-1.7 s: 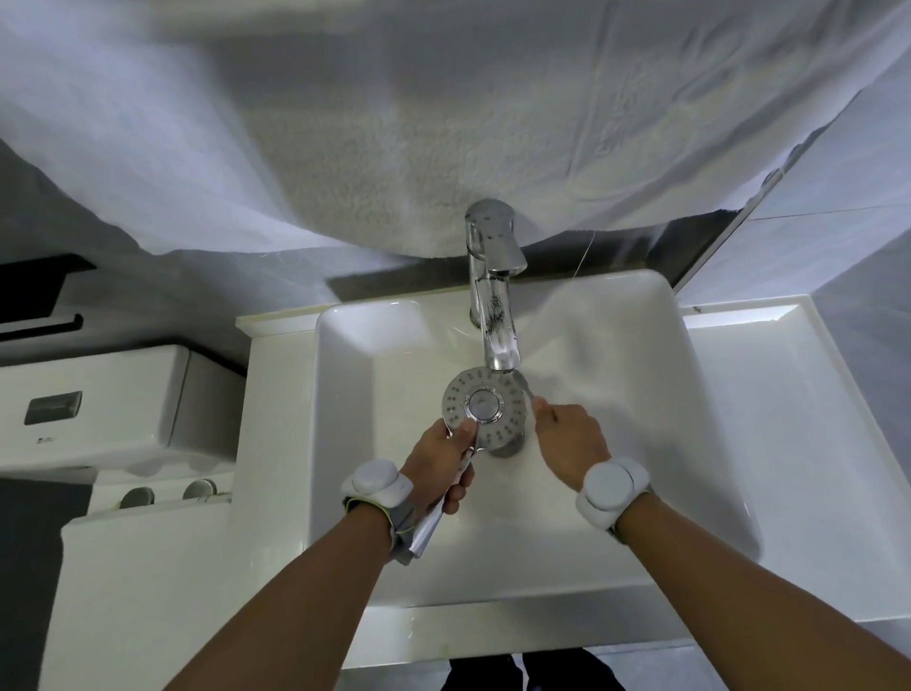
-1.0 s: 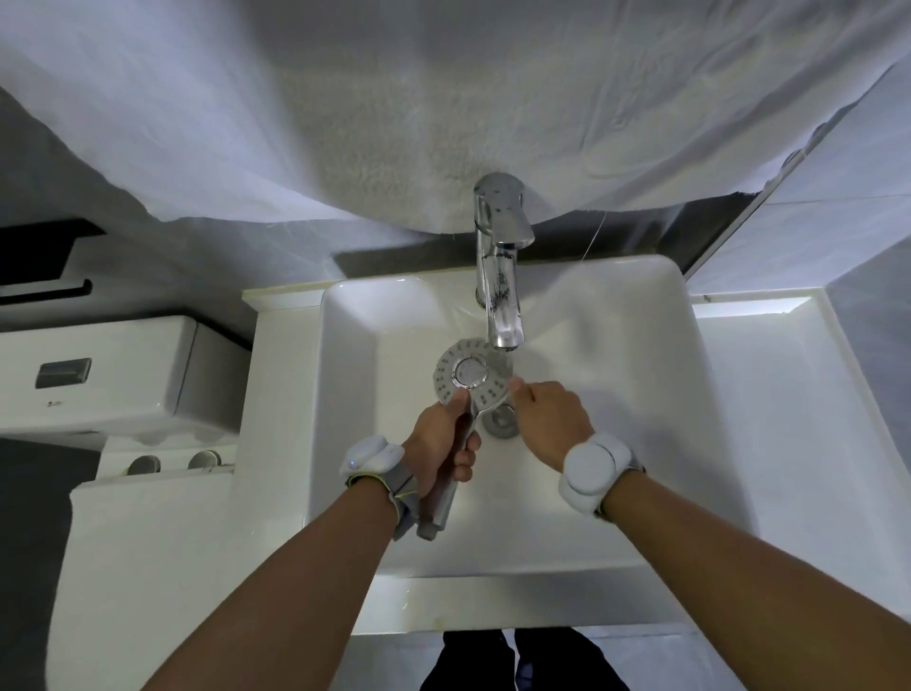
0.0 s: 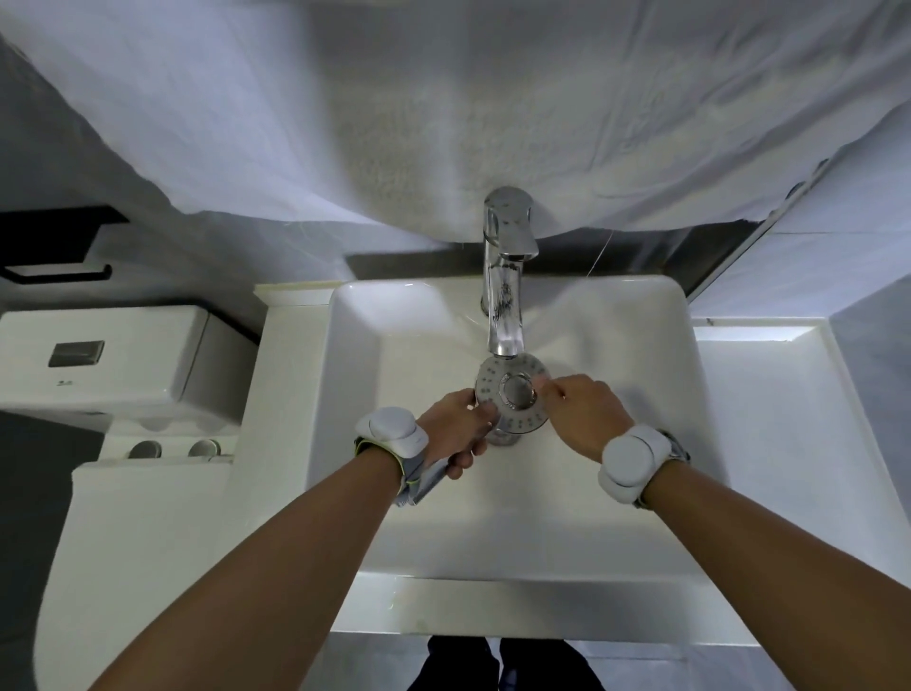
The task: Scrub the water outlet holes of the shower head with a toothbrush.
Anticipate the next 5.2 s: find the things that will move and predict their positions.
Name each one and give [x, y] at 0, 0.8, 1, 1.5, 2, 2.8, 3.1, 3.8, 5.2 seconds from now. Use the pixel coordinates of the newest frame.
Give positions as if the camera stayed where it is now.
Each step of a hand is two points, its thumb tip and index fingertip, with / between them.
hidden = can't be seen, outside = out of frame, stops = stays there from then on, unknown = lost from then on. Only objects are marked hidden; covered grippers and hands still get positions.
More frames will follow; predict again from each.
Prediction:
chrome handheld shower head: [500, 409] [478, 388] [453, 409] [426, 427] [458, 444] [455, 443] [435, 434] stops
gray toothbrush: [538, 388] [543, 390] [544, 390] [515, 417] [461, 433] [455, 433] [540, 406] [474, 442] [548, 391]
left hand: [492, 404]/[489, 419] [470, 372]/[479, 406] [442, 400]/[451, 428] [416, 419]/[422, 446] [449, 433]/[444, 455] [449, 432]/[443, 459] [424, 424]/[422, 453] [428, 452]/[434, 457] [427, 452]/[435, 465]
right hand: [541, 371]/[559, 416] [544, 252]/[535, 304] [559, 393]/[544, 418] [522, 420]/[522, 434] [466, 418]/[475, 450] [471, 426]/[473, 457] [543, 412]/[542, 420] [476, 445]/[481, 474] [550, 393]/[550, 421]

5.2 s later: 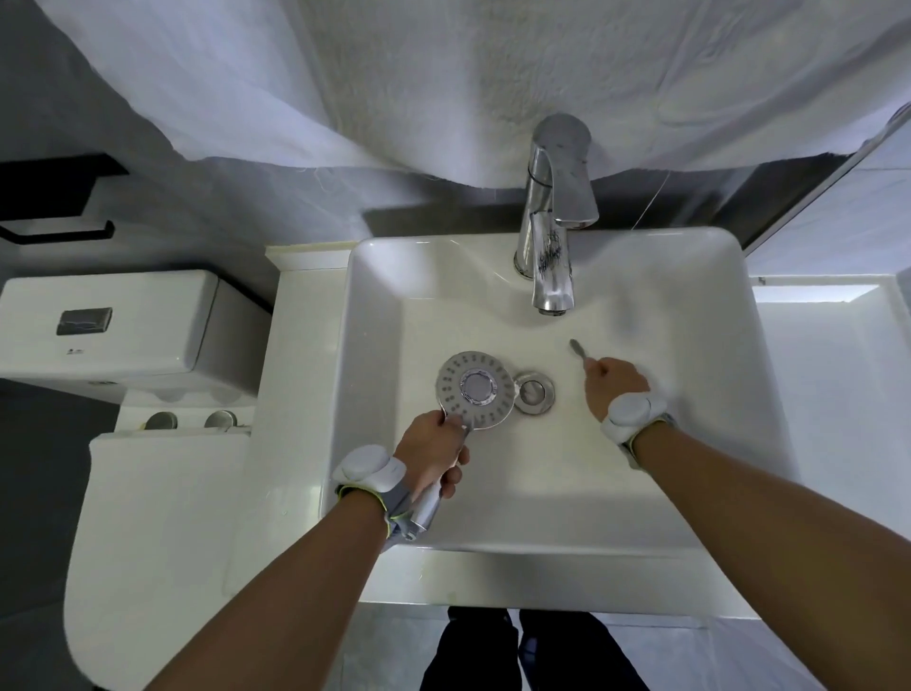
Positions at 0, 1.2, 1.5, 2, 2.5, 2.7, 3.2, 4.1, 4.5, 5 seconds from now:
gray toothbrush: [584, 358] [517, 367] [514, 368] [588, 388] [492, 416] [490, 419] [508, 408] [599, 371] [518, 398] [527, 391]
left hand: [457, 422]/[466, 435] [469, 413]/[468, 439] [475, 415]/[472, 439] [449, 411]/[459, 433] [454, 412]/[469, 432] [460, 416]/[477, 436] [464, 416]/[479, 433] [448, 411]/[465, 436] [457, 417]/[472, 441] [463, 412]/[477, 433]
right hand: [587, 359]/[585, 389] [524, 368]/[525, 398] [520, 372]/[516, 404] [594, 395]/[584, 419] [500, 409]/[516, 434] [496, 413]/[510, 433] [514, 402]/[523, 414] [603, 369]/[605, 401] [524, 388]/[524, 411] [534, 384]/[529, 404]

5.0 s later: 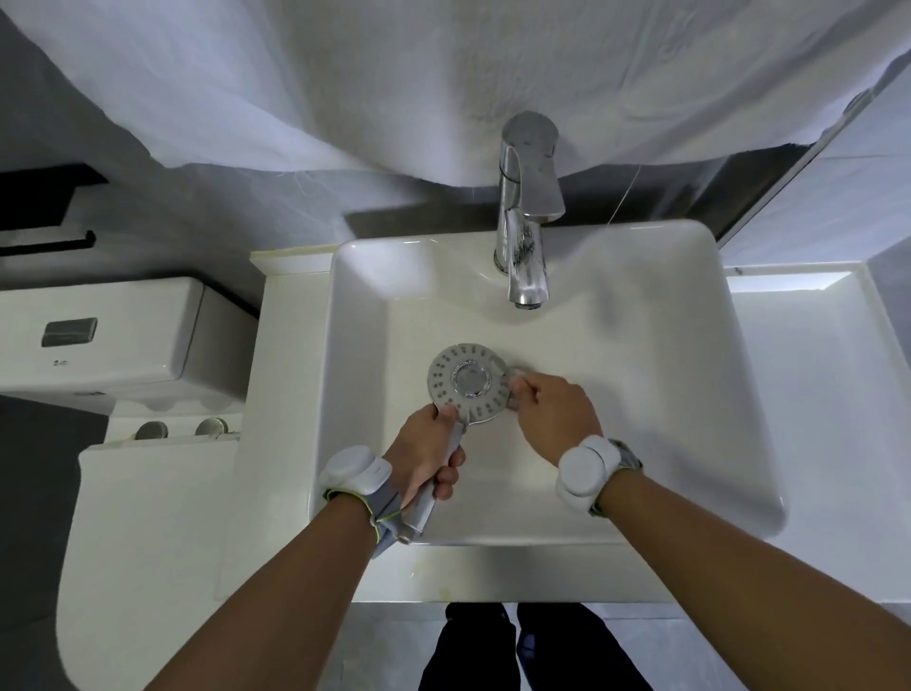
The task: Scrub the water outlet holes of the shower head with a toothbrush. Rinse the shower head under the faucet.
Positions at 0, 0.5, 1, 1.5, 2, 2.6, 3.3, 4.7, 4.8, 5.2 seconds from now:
chrome handheld shower head: [463, 403] [478, 398] [491, 394] [506, 379] [505, 371] [508, 361] [518, 349] [503, 373] [493, 371] [503, 366]
gray toothbrush: [510, 385] [504, 354] [496, 388] [617, 357] [629, 397] [679, 346] stops
chrome faucet lever: [538, 172] [538, 172] [538, 172] [538, 172] [538, 172] [532, 150] [527, 142] [534, 151] stops
left hand: [447, 407]/[462, 428] [463, 400]/[469, 422] [474, 397]/[476, 423] [487, 381]/[493, 405] [491, 376]/[499, 402] [502, 361]/[510, 393] [511, 348]/[514, 382] [495, 367]/[511, 406] [493, 377]/[508, 412] [492, 359]/[512, 395]
right hand: [517, 377]/[513, 397] [511, 354]/[515, 382] [501, 384]/[506, 400] [616, 362]/[625, 372] [616, 357]/[634, 362] [518, 144]/[524, 225] [522, 142]/[541, 182] [511, 358]/[503, 326] [511, 385]/[493, 340] [526, 393]/[512, 339]

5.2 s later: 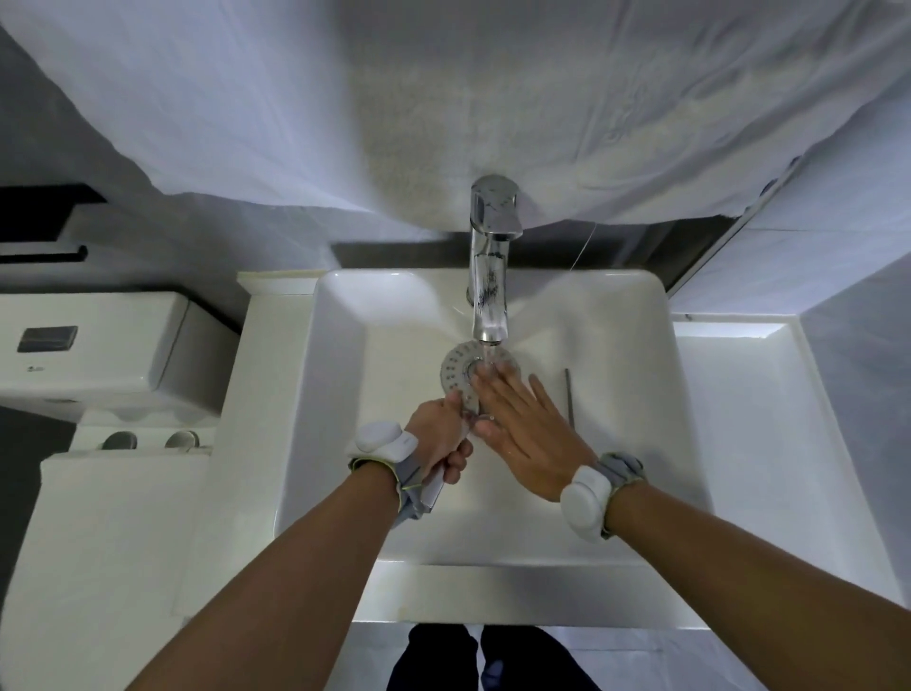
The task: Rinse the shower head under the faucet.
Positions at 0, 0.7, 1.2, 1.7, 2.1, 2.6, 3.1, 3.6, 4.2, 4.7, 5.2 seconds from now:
chrome handheld shower head: [468, 395] [473, 398] [489, 411] [477, 410] [472, 415] [475, 385] [498, 390] [547, 363] [466, 384] [464, 391] [484, 384]
left hand: [458, 388]/[475, 423] [461, 393]/[476, 432] [478, 408]/[474, 441] [466, 398]/[455, 436] [455, 406]/[451, 446] [479, 382]/[468, 407] [478, 395]/[489, 362] [523, 364]/[509, 357] [430, 391]/[418, 403] [429, 402]/[417, 420] [470, 395]/[485, 370]
right hand: [484, 422]/[477, 371] [499, 402]/[481, 373] [491, 361]/[491, 357] [464, 355]/[491, 367] [492, 356]/[483, 363] [493, 352]/[486, 348] [511, 361]/[512, 366] [565, 367]/[574, 312] [502, 340]/[500, 368] [486, 345]/[492, 364] [504, 355]/[497, 363]

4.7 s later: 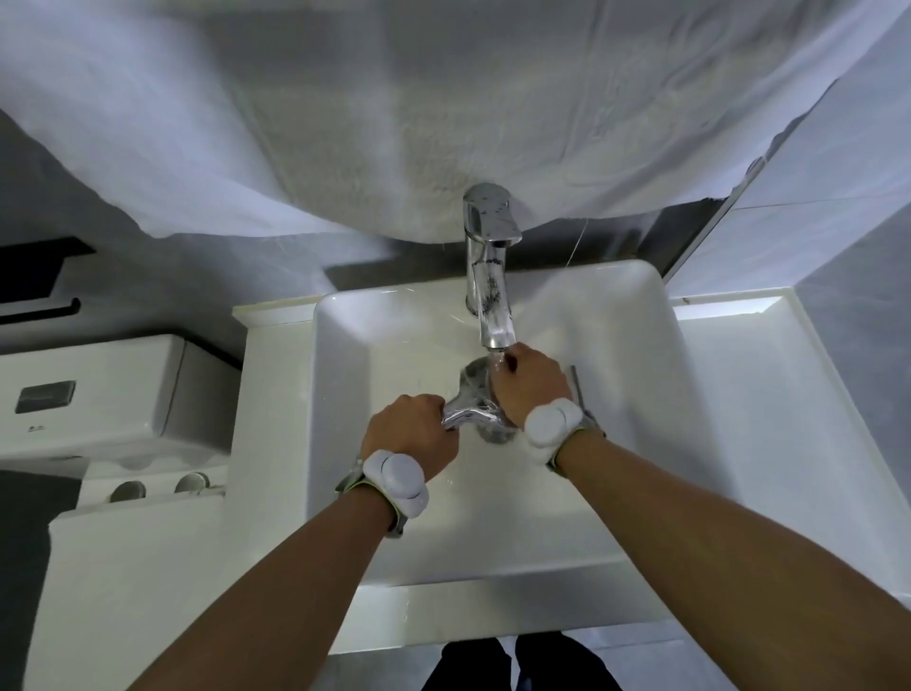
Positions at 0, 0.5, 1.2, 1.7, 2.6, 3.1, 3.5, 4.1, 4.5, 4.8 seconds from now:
chrome handheld shower head: [477, 400] [496, 390] [472, 398] [482, 409] [481, 414] [489, 390] [455, 388] [456, 400] [500, 402] [546, 404]
gray toothbrush: [579, 395] [579, 395] [579, 395] [579, 395] [579, 395] [579, 395] [579, 395] [576, 404] [583, 428] [645, 451]
chrome faucet lever: [494, 217] [494, 217] [494, 217] [494, 217] [494, 217] [496, 218] [493, 238] stops
left hand: [443, 415]/[433, 435] [484, 404]/[495, 377] [466, 401]/[463, 414] [477, 403]/[480, 412] [466, 398]/[494, 440] [492, 391]/[504, 404] [460, 419]/[454, 395] [462, 425]/[447, 391] [507, 418]/[492, 397] [547, 417]/[542, 405]
right hand: [493, 351]/[501, 370] [513, 360]/[507, 369] [489, 350]/[490, 356] [487, 368]/[493, 365] [512, 366]/[503, 355] [491, 215]/[493, 253] [568, 344]/[570, 363] [564, 404]/[568, 408] [573, 427]/[579, 435] [618, 443]/[620, 458]

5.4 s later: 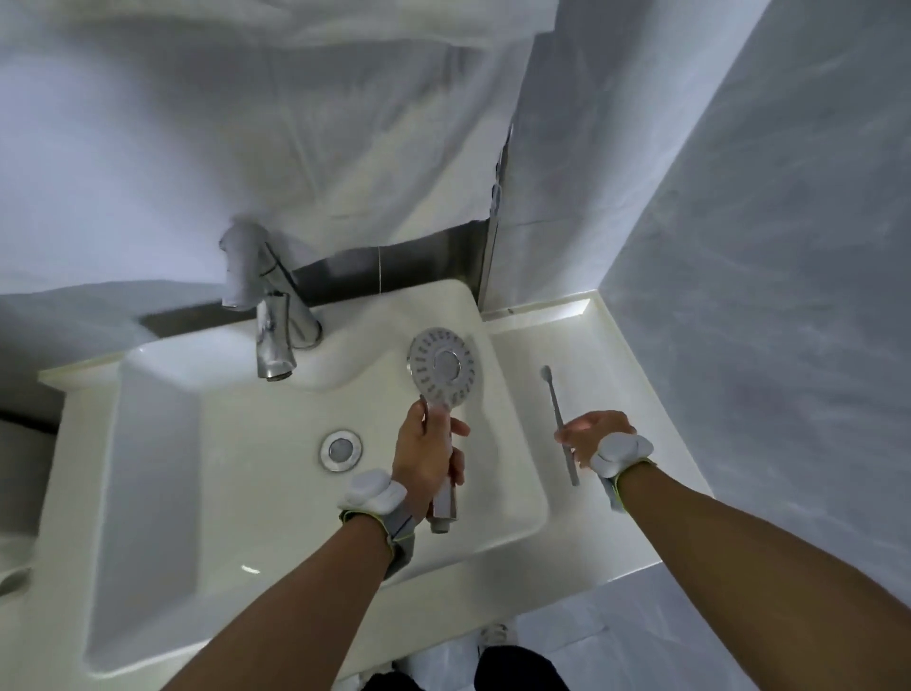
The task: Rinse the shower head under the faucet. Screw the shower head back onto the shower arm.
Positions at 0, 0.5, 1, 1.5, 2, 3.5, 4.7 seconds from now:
chrome handheld shower head: [441, 395] [435, 403] [385, 424] [278, 518] outside hidden outside
left hand: [440, 404]/[452, 415] [436, 407]/[445, 417] [378, 458]/[371, 401] [247, 538]/[278, 556] outside unknown
right hand: [553, 436]/[560, 434] [555, 417]/[563, 436] [457, 391]/[453, 397] [292, 477]/[307, 482] outside unknown

